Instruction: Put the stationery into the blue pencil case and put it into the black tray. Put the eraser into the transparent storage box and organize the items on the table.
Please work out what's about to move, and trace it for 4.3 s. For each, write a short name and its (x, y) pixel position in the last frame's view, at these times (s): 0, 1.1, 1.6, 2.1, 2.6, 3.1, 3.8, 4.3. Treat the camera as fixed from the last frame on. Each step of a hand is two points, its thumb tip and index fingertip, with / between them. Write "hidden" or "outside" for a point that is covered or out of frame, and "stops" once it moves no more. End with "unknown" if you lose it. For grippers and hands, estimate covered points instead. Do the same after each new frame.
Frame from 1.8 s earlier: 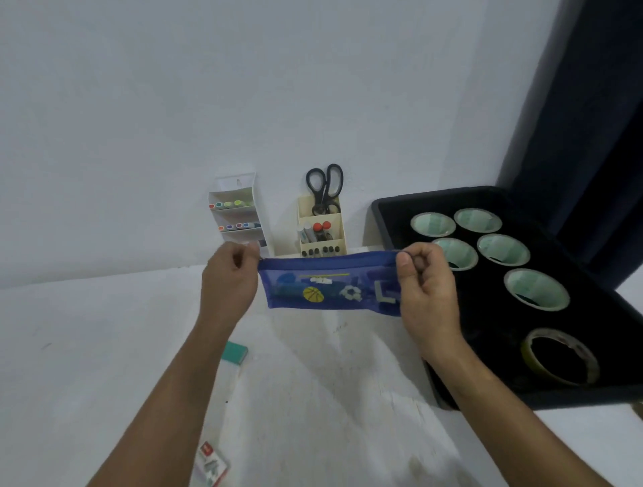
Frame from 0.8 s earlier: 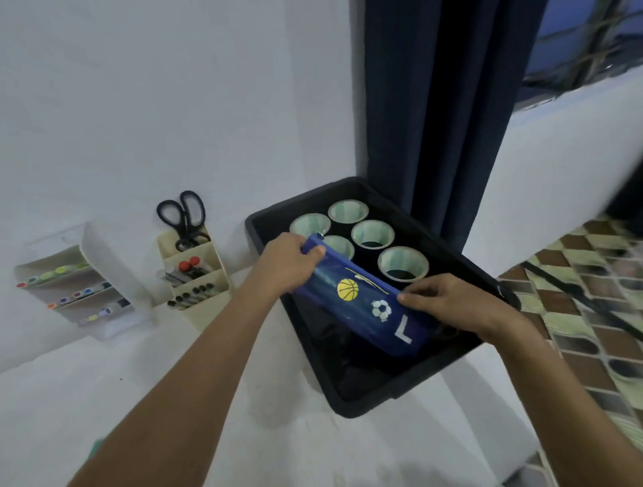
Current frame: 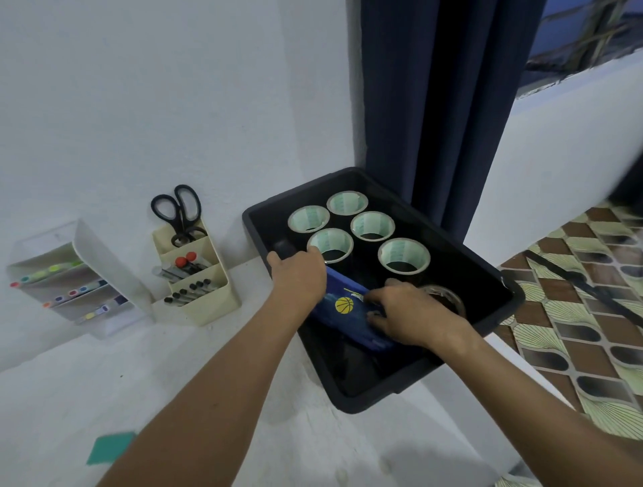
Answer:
blue pencil case with sports ball print: (352, 311) (351, 317) (352, 320) (353, 319) (335, 323) stops
small teal box: (111, 448) (111, 448) (111, 448) (111, 448) (111, 448) (106, 456) (151, 406) (168, 383)
small white and red eraser box: outside outside outside outside outside outside outside (83, 471)
left hand: (315, 276)/(310, 258) (305, 279)/(307, 275) (322, 288)/(325, 279) (323, 311)/(327, 288) (165, 333)/(171, 304) outside outside/(91, 463) (124, 465)/(75, 453)
right hand: (367, 313)/(363, 301) (358, 333)/(355, 297) (370, 350)/(353, 295) (377, 347)/(354, 295) (197, 339)/(186, 317) (133, 448)/(76, 453) (159, 432)/(130, 402) (179, 400)/(156, 358)

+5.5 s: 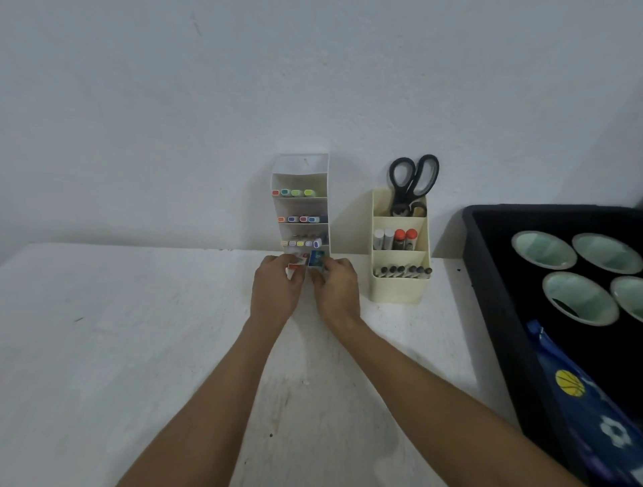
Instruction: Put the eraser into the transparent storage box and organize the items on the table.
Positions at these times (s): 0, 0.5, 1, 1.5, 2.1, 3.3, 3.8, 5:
small teal box: (315, 259) (315, 256) (316, 253) (334, 259) (334, 259) hidden hidden hidden
small white and red eraser box: (297, 262) (302, 258) (301, 254) (323, 258) (323, 258) (323, 258) (323, 258) hidden
transparent tiered storage box: (301, 209) (301, 209) (301, 209) (301, 209) (312, 209) (332, 211) stops
cream pen organizer with scissors: (400, 248) (400, 248) (400, 248) (400, 248) (402, 249) (407, 263) stops
black plastic tray: (568, 326) (568, 326) (568, 326) (568, 326) (568, 326) (568, 326) (592, 360) (626, 394)
left hand: (300, 265)/(298, 258) (292, 276)/(301, 251) (284, 275)/(299, 263) (311, 220)/(268, 195) (342, 218)/(299, 210) (570, 325)/(534, 276) (513, 342)/(490, 302) (467, 139)/(430, 86)
right hand: (316, 267)/(316, 259) (321, 269)/(319, 254) (318, 285)/(316, 260) (428, 212)/(419, 201) (419, 238)/(405, 239) outside outside (564, 196)/(596, 124)

